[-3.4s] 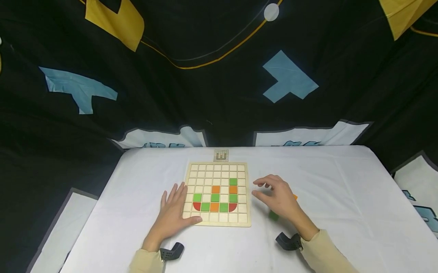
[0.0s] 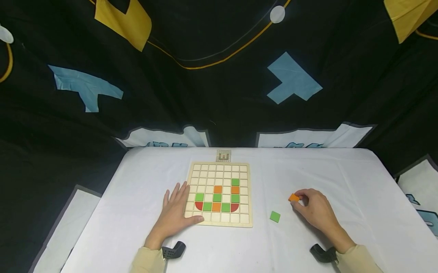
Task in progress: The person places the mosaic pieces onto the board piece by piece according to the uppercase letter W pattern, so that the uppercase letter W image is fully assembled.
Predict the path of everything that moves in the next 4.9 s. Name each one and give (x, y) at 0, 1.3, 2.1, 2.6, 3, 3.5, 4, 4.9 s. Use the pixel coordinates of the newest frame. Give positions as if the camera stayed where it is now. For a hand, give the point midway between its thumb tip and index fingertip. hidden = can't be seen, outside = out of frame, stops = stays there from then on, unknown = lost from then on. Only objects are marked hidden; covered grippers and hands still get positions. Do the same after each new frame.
orange square mosaic tile: (294, 199) (274, 194) (252, 191) (237, 190) (225, 188) (214, 188) (207, 187) (201, 188)
right hand: (288, 197) (269, 194) (246, 190) (231, 190) (219, 188) (208, 188) (202, 187) (197, 187)

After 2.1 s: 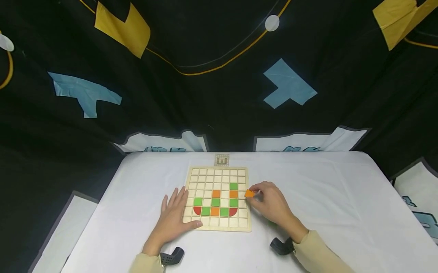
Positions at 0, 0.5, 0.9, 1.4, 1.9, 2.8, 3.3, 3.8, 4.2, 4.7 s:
orange square mosaic tile: (250, 194) (235, 193) (223, 192) (212, 192) (205, 191) (199, 192) stops
right hand: (244, 194) (229, 194) (218, 192) (206, 191) (200, 191) (195, 191) (195, 192) (197, 189) (203, 185) (225, 193)

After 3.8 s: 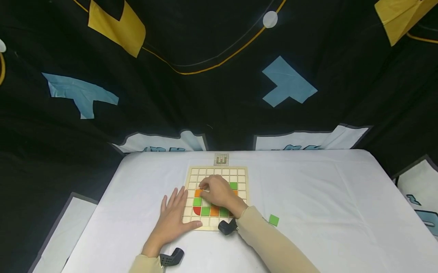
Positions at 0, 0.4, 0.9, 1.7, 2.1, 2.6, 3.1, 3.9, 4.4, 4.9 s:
right hand: (196, 189) (202, 186) (224, 193) (256, 208) (265, 215) (268, 219) (269, 221) (270, 222) (268, 220) (262, 218)

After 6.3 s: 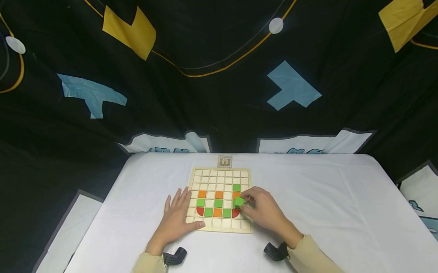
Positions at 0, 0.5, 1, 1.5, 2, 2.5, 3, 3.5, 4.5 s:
green square mosaic tile: (240, 202) (228, 195) (220, 190) (211, 186) (207, 185) stops
right hand: (236, 201) (225, 195) (217, 190) (208, 185) (204, 185) (203, 184) (202, 184) (201, 184) (230, 180)

